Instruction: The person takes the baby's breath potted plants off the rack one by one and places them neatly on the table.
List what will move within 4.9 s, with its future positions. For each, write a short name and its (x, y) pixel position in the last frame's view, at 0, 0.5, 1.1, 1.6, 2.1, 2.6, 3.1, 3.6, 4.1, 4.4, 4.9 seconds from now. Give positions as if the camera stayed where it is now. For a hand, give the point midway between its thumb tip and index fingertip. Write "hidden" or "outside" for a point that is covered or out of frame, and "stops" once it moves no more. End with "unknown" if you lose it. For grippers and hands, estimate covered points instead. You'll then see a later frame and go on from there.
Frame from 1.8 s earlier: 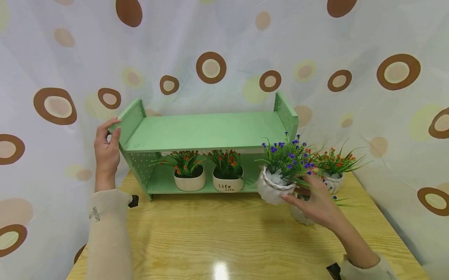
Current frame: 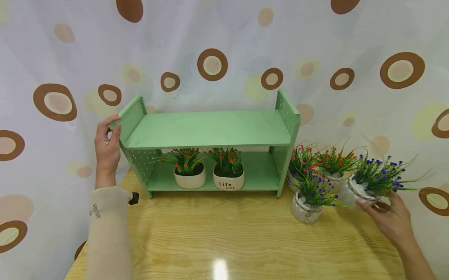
white round pot with purple flowers: (367, 185) (360, 190) (351, 196) stops
right hand: (367, 192) (360, 195) (351, 201) (356, 203) (355, 203) (355, 204) (359, 187) (298, 167) (250, 173) (243, 175) (242, 176)

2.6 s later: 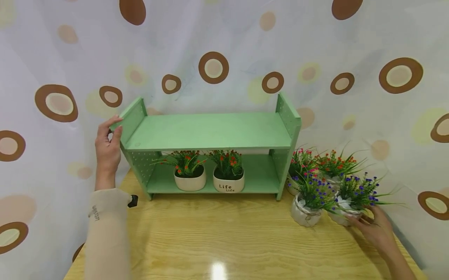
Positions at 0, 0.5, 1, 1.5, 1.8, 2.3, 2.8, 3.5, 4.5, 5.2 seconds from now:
oval "Life" pot with orange flowers: (229, 173) (229, 173) (229, 173) (229, 173) (229, 173) (228, 174) (235, 175) (248, 184) (260, 199) (261, 207)
right hand: (354, 207) (359, 190) (298, 170) (250, 176) (243, 177) (242, 179) (249, 181) (264, 192) (276, 205) (276, 213)

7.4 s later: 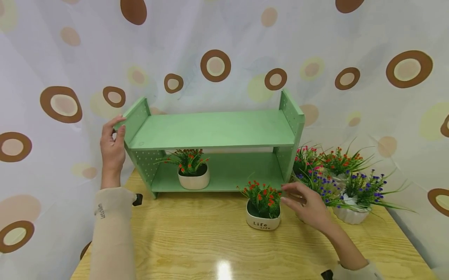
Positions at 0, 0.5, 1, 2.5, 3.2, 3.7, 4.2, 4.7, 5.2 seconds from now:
plain oval pot with orange flowers: (193, 170) (193, 170) (193, 170) (194, 171) (202, 178) (207, 188) (214, 196) (216, 202) (217, 206)
left hand: (135, 123) (134, 123) (137, 134) (194, 174) (198, 182) (203, 191) (209, 200) (212, 204) (214, 208)
right hand: (285, 192) (307, 131) (300, 122) stops

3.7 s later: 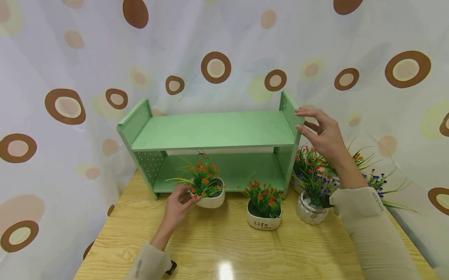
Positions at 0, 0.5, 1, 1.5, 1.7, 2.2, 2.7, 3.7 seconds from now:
plain oval pot with orange flowers: (208, 188) (215, 196) (217, 202) (218, 206) stops
left hand: (204, 191) (210, 200) (213, 204) (215, 208) stops

